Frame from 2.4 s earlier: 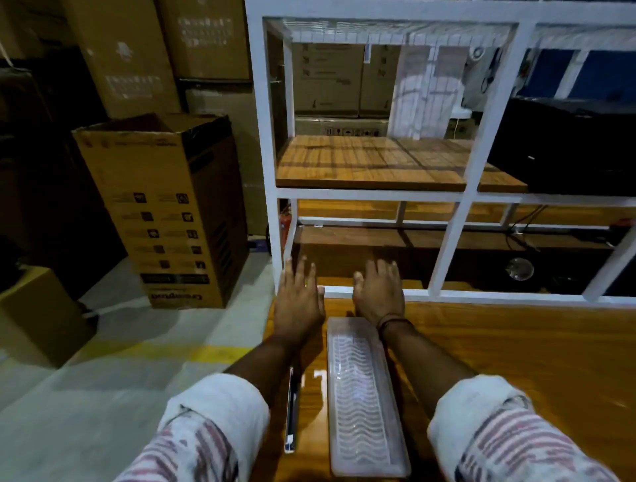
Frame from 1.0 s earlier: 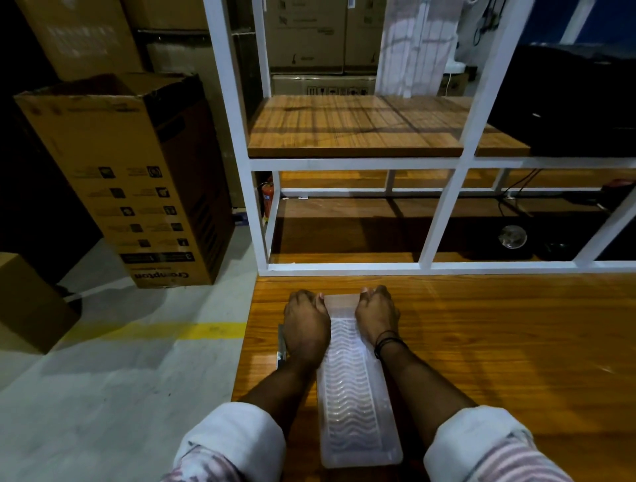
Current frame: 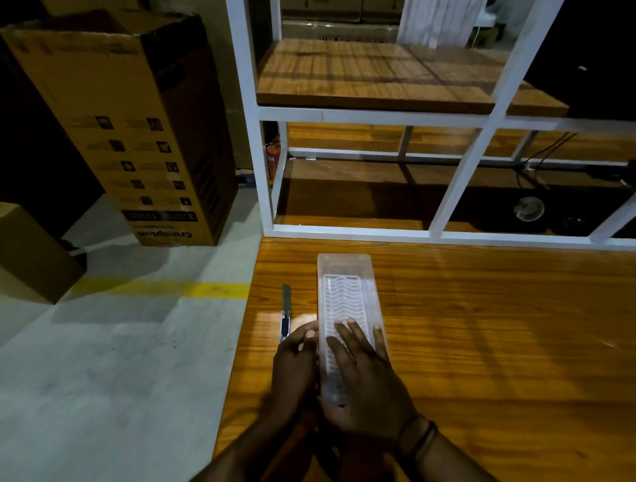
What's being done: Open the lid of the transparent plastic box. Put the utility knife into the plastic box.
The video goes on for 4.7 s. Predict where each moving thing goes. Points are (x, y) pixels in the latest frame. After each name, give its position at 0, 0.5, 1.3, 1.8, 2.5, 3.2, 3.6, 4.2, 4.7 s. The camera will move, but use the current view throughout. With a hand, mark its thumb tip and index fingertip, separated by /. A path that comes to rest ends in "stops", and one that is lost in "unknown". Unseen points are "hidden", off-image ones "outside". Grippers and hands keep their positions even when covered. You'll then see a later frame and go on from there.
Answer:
utility knife: (285, 326) (285, 326) (285, 326) (285, 326) (285, 326) (284, 326) (285, 328) (285, 329) (346, 316)
left hand: (316, 333)/(328, 328) (320, 332)/(325, 321) (318, 334)/(321, 323) (319, 335)/(321, 327) (315, 333)/(309, 318) (290, 329)/(269, 325) (291, 330)/(272, 328) (289, 325)/(278, 332) (349, 317)/(337, 318)
right hand: (320, 399)/(331, 340) (321, 370)/(336, 315) (435, 357)/(435, 328) (422, 363)/(421, 349) (382, 334)/(380, 314) (377, 337)/(375, 318) (377, 340)/(375, 319) (375, 340)/(373, 317) (353, 298)/(342, 298)

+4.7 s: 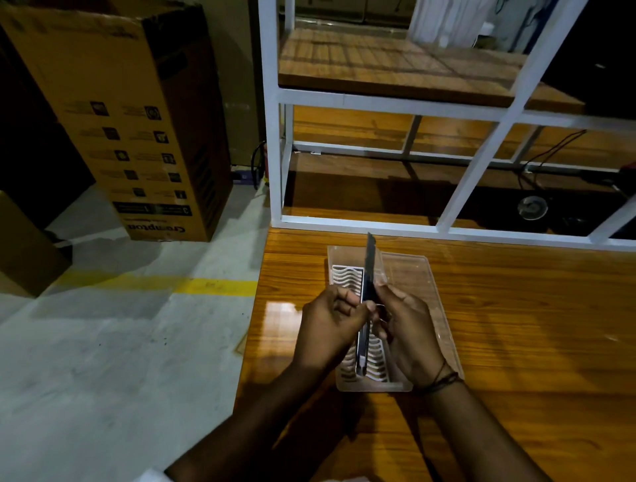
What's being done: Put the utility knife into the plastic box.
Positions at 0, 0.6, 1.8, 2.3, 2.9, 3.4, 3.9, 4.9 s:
utility knife: (366, 304) (374, 303) (368, 306) (367, 308) (365, 309) (364, 308) (367, 304) (346, 305)
left hand: (370, 304)/(357, 305) (383, 368)/(368, 286) (378, 368)/(360, 290) (379, 366)/(355, 291) (372, 361)/(353, 291) (375, 358)/(354, 289) (378, 358)/(349, 295) (374, 353)/(334, 284)
right hand: (374, 285)/(362, 286) (375, 281)/(371, 284) (367, 294)/(370, 275) (365, 305)/(367, 273) (363, 318)/(367, 276) (360, 326)/(365, 283) (361, 317)/(356, 294) (349, 308)/(354, 299)

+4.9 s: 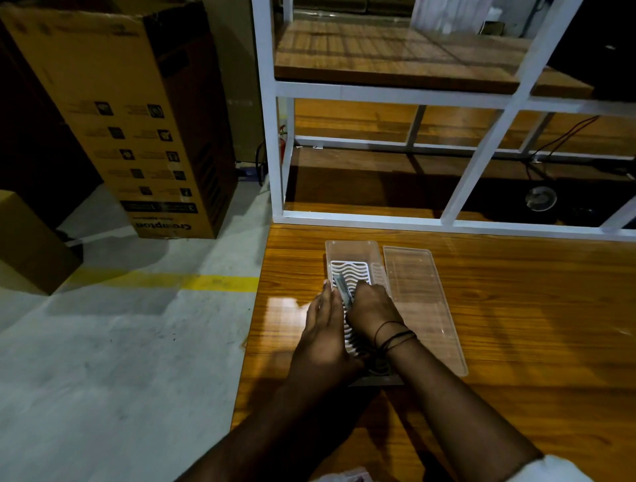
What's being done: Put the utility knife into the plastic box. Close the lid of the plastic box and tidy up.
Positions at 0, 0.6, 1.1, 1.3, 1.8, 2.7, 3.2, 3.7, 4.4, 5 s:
left hand: (374, 348)/(334, 279) (374, 345)/(335, 279) (373, 346)/(335, 280) (374, 347)/(335, 280) (377, 341)/(338, 280) (376, 332)/(344, 280) (334, 316)/(331, 286) (336, 314)/(328, 288) (346, 315)/(329, 286) (356, 340)/(327, 290)
right hand: (350, 303)/(355, 294) (347, 304)/(353, 298) (349, 297)/(356, 282) (346, 295)/(354, 282) (409, 319)/(458, 313) (380, 287)/(384, 281) (339, 317)/(365, 276) (349, 315)/(368, 282) (363, 308)/(384, 279) (360, 319)/(384, 284)

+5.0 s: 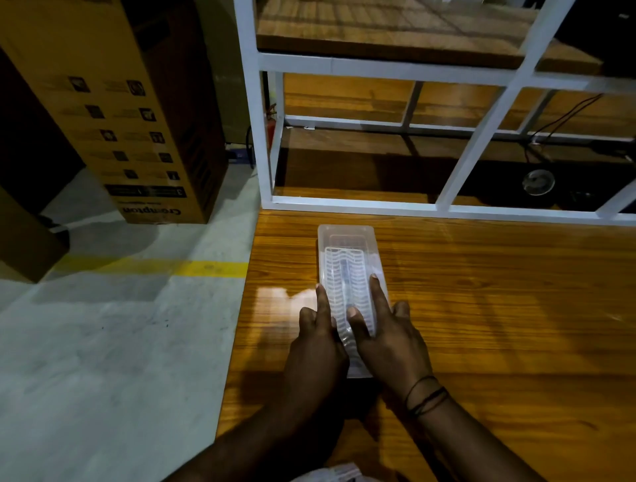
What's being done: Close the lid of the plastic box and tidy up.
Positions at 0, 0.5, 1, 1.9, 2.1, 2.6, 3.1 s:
left hand: (348, 333)/(317, 281) (343, 275)/(322, 249) (339, 263)/(326, 240) (338, 249)/(324, 219) (338, 249)/(325, 219) (337, 256)/(326, 225) (336, 258)/(326, 228)
right hand: (352, 312)/(376, 274) (345, 267)/(363, 253) (343, 260)/(357, 246) (311, 314)/(342, 270) (305, 326)/(342, 280) (307, 334)/(339, 302) (309, 324)/(341, 272)

